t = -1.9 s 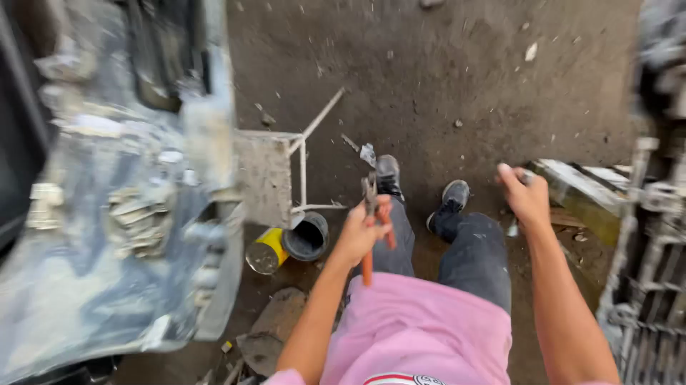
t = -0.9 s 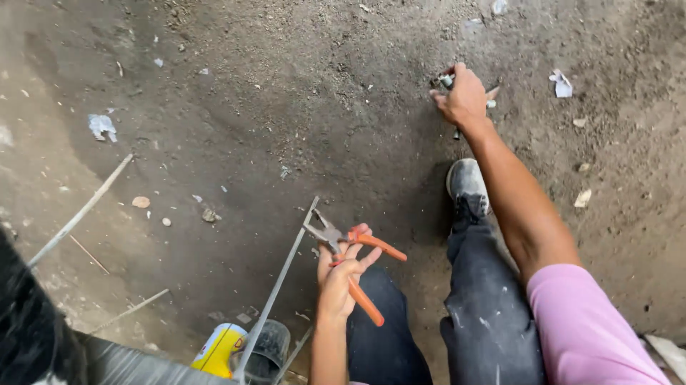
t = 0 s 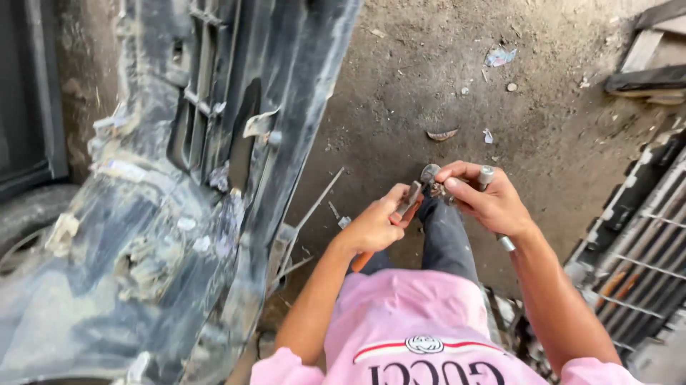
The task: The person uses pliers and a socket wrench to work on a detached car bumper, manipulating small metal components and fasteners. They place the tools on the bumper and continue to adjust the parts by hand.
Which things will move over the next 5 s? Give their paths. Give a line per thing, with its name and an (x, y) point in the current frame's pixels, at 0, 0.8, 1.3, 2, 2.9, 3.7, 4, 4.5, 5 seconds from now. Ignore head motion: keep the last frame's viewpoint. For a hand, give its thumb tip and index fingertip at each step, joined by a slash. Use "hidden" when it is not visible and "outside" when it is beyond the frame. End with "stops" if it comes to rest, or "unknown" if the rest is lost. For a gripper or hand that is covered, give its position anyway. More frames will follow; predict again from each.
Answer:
orange-handled pliers: (399, 214) (372, 223) (358, 163) (373, 173) (332, 230) (266, 236) (238, 238) (225, 237) (288, 253)
Y-shaped socket wrench: (491, 198) (492, 157) (430, 114) (454, 177) (408, 227) (475, 186) (448, 247) (450, 234) (437, 270)
small metal clip fastener: (436, 189) (422, 113) (420, 102) (419, 145) (356, 223) (333, 240) (328, 258) (324, 281) (332, 262)
left hand: (398, 229)/(413, 194) (369, 238)/(381, 217) (365, 174)/(355, 151) (364, 197)/(374, 164) (318, 254)/(333, 215) (285, 235)/(287, 226) (271, 232)/(269, 227) (272, 239)/(270, 237) (283, 260)/(299, 242)
right hand: (449, 184)/(439, 182) (463, 145)/(465, 140) (416, 112)/(427, 103) (422, 156)/(423, 136) (369, 236)/(336, 217) (439, 185)/(440, 199) (413, 255)/(399, 256) (418, 220)/(409, 254) (412, 271)/(368, 247)

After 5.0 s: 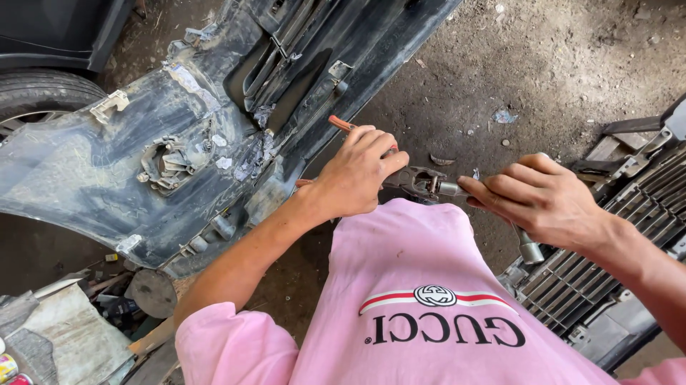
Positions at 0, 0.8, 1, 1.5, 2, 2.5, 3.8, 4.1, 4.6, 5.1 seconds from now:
orange-handled pliers: (386, 171) (365, 132) (367, 131) (388, 185) (382, 168) (375, 142) (380, 142) (377, 137) (397, 161) (347, 150)
Y-shaped socket wrench: (508, 203) (507, 199) (506, 199) (512, 203) (521, 211) (518, 200) (523, 205) (530, 207) (527, 173) (520, 138)
small metal clip fastener: (426, 184) (430, 190) (431, 192) (426, 192) (427, 185) (434, 194) (444, 174) (441, 177) (436, 159) (417, 164)
left hand: (378, 176)/(399, 165) (397, 150)/(399, 148) (400, 154)/(402, 149) (368, 200)/(405, 178) (376, 180)/(399, 166) (401, 161)/(402, 159) (401, 153)/(405, 140) (401, 153)/(402, 148) (378, 177)/(400, 157) (372, 157)/(370, 148)
right hand: (483, 205)/(464, 177) (487, 189)/(465, 208) (485, 190)/(463, 210) (487, 220)/(460, 185) (488, 207)/(475, 191) (492, 193)/(475, 209) (490, 199)/(481, 175) (493, 198)/(480, 183) (516, 190)/(459, 160) (483, 146)/(464, 149)

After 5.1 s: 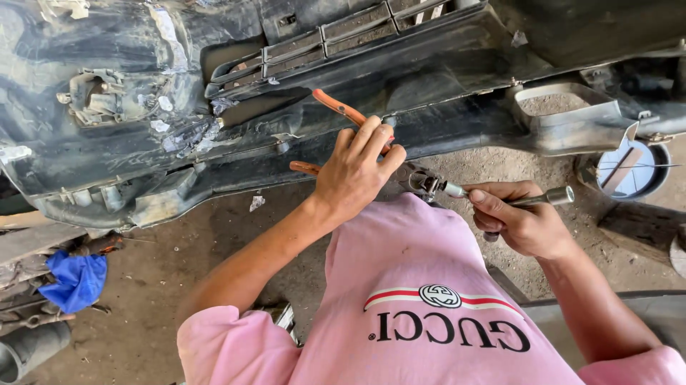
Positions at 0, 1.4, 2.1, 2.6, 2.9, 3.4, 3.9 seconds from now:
orange-handled pliers: (370, 141) (379, 151) (391, 175) (383, 183) (389, 156) (380, 134) (384, 142)
Y-shaped socket wrench: (508, 202) (511, 188) (505, 187) (501, 174) (519, 174) (532, 170) (527, 169)
small metal clip fastener: (426, 183) (428, 167) (423, 175) (421, 177) (428, 155) (438, 157) (439, 157)
left hand: (386, 159)/(392, 150) (386, 163)/(401, 148) (371, 186)/(395, 166) (355, 196)/(381, 197) (377, 175)/(402, 156) (389, 140)/(396, 132) (394, 152)/(401, 139)
right hand: (478, 196)/(458, 193) (490, 196)/(461, 165) (487, 196)/(451, 178) (484, 186)/(447, 172) (480, 177)/(468, 159) (501, 167)/(486, 157) (502, 177)/(473, 155)

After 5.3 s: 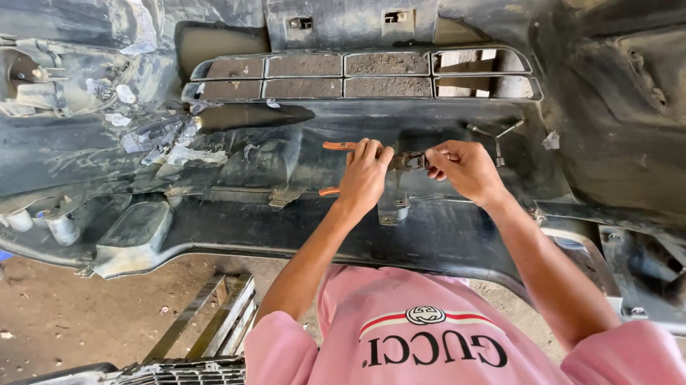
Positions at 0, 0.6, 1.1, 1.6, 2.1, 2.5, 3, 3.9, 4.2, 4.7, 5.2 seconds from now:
orange-handled pliers: (373, 163) (394, 143) (377, 107) stops
small metal clip fastener: (416, 161) (499, 171) (462, 179) (443, 194) (431, 172) (397, 169) (406, 178) (397, 181) (406, 179) (399, 180) (399, 178)
left hand: (380, 167)/(388, 152) (406, 142)/(408, 133) (465, 188)/(470, 178) (439, 185)/(443, 187) (424, 161)/(436, 158) (398, 173)/(401, 157) (404, 186)/(410, 167) (386, 197)/(375, 178) (386, 195)/(377, 176) (399, 190)/(396, 176) (397, 186)/(402, 175)
right hand: (430, 157)/(426, 157) (510, 168)/(506, 162) (473, 189)/(474, 177) (443, 216)/(453, 191) (439, 163)/(440, 161) (436, 181)/(432, 174) (407, 190)/(409, 170) (403, 188)/(403, 177) (413, 181)/(412, 177) (412, 181)/(409, 182) (402, 190)/(400, 170)

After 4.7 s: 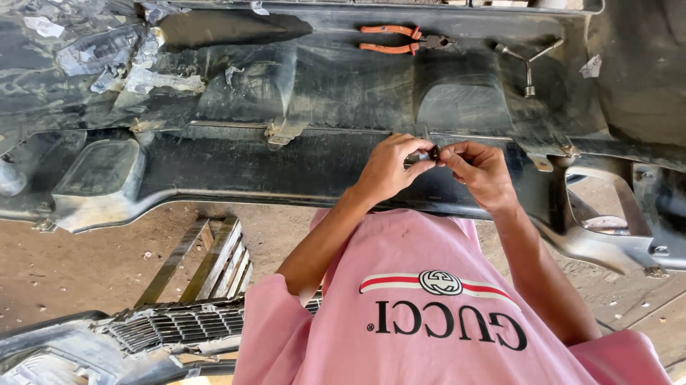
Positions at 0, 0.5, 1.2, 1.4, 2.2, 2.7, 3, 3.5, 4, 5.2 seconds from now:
small metal clip fastener: (432, 153) (435, 153) (450, 158) (448, 165) (438, 164) (430, 153) (447, 163) (465, 185) (440, 171) (419, 166)
left hand: (432, 165)/(429, 148) (431, 162)/(436, 146) (444, 168)/(450, 148) (441, 173)/(450, 160) (435, 171)/(438, 159) (411, 152)/(414, 140) (434, 165)/(438, 147) (453, 184)/(461, 173) (440, 188)/(439, 164) (415, 164)/(428, 147)
right hand: (446, 154)/(442, 155) (440, 169)/(439, 144) (452, 171)/(462, 142) (448, 178)/(453, 154) (445, 175)/(451, 153) (449, 172)/(446, 145) (459, 184)/(458, 158) (481, 203)/(483, 184) (468, 195)/(472, 179) (424, 177)/(430, 158)

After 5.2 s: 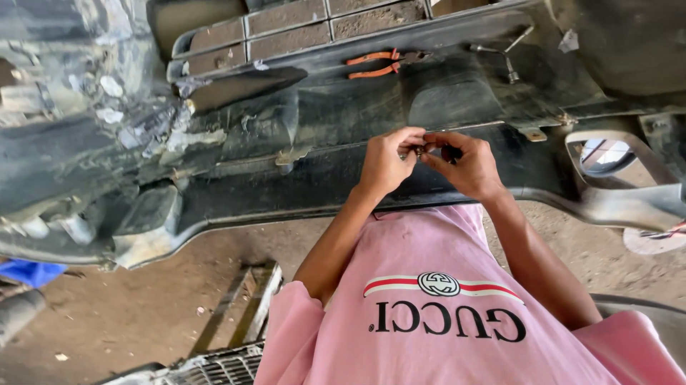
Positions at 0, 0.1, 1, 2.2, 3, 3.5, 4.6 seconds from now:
small metal clip fastener: (418, 150) (418, 150) (420, 152) (420, 148) (421, 146) (418, 147) (535, 283)
left hand: (414, 149)/(423, 130) (415, 151)/(421, 126) (414, 161)/(411, 147) (408, 166)/(412, 150) (407, 168)/(412, 151) (404, 168)/(410, 150) (517, 269)/(532, 254)
right hand: (424, 160)/(427, 140) (424, 160)/(426, 138) (433, 155)/(430, 146) (425, 155)/(427, 141) (424, 155)/(429, 135) (424, 157)/(414, 140) (561, 308)/(558, 291)

